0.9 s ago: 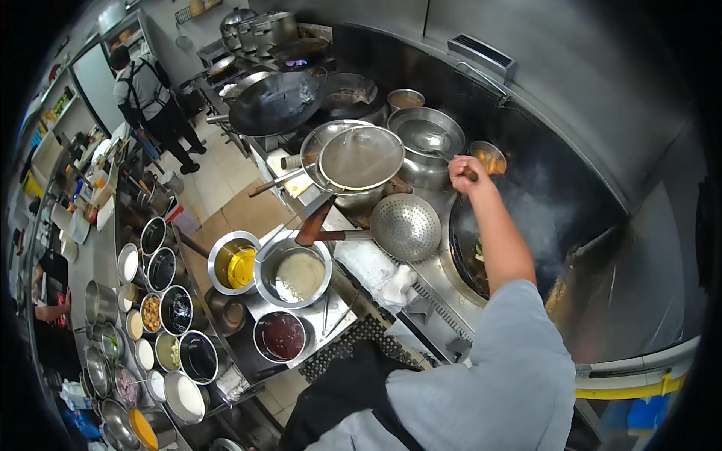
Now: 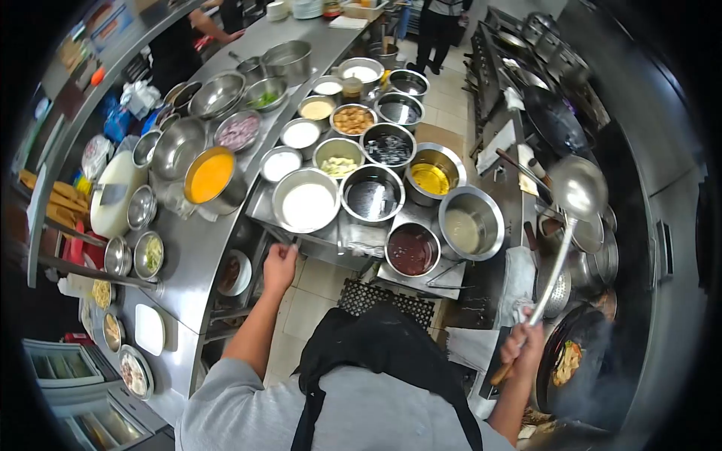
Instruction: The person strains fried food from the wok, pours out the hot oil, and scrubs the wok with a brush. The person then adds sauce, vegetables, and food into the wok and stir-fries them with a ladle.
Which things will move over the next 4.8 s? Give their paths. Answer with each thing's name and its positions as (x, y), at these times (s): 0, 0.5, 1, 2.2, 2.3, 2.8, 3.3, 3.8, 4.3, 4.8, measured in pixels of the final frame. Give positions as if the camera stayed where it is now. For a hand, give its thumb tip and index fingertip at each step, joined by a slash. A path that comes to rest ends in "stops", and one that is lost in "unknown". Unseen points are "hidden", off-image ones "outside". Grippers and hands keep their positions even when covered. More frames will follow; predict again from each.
long-handled steel ladle: (564, 242) (322, 222) (316, 229) (341, 239) (358, 243) (524, 329) (586, 382) (579, 385) (583, 378) (584, 399)
white cloth: (522, 310) (522, 310) (522, 310) (522, 310) (522, 310) (522, 310) (532, 310) (522, 310) (527, 333) (533, 373)
left hand: (295, 247)/(287, 252) (280, 216)/(281, 225) (287, 223)/(287, 226) (291, 236)/(302, 210) (300, 238)/(313, 205) (462, 286)/(481, 268) (544, 323)/(551, 305) (549, 320)/(543, 314) (555, 334)/(551, 341) (558, 378)/(556, 384)
right hand: (530, 323)/(528, 311) (356, 314)/(364, 286) (343, 317)/(350, 286) (392, 317)/(386, 290) (406, 326)/(400, 299) (525, 403)/(520, 379) (563, 426)/(562, 415) (554, 410)/(565, 408) (550, 405)/(562, 404) (546, 434)/(560, 429)

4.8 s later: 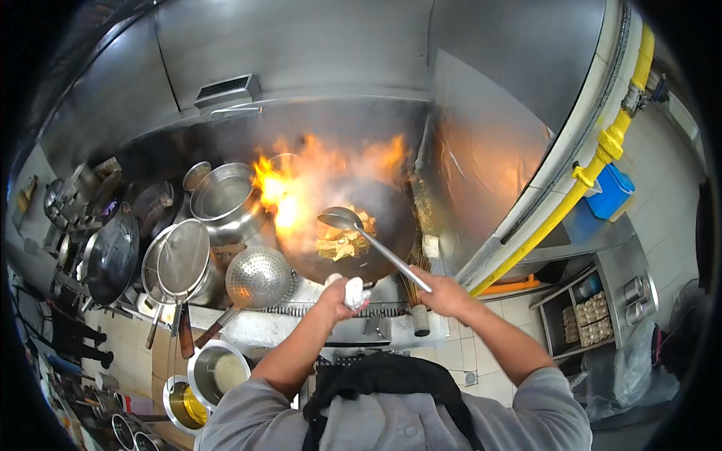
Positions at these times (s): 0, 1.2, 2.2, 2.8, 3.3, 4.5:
long-handled steel ladle: (372, 241) (375, 243) (354, 276) (352, 278) (356, 280) (398, 232)
white cloth: (353, 292) (362, 329) (344, 288) (342, 290) (339, 291) (349, 292)
black wok with stir-fry: (346, 223) (350, 249) (335, 228) (333, 230) (336, 228) (344, 227)
left hand: (350, 276)/(359, 278) (358, 315)/(365, 315) (332, 279)/(340, 283) (329, 279)/(335, 283) (331, 280)/(338, 285) (345, 280)/(351, 282)
right hand: (422, 293)/(416, 265) (429, 286)/(415, 261) (411, 321)/(399, 296) (407, 322)/(394, 294) (414, 320)/(401, 293) (431, 260)/(432, 252)

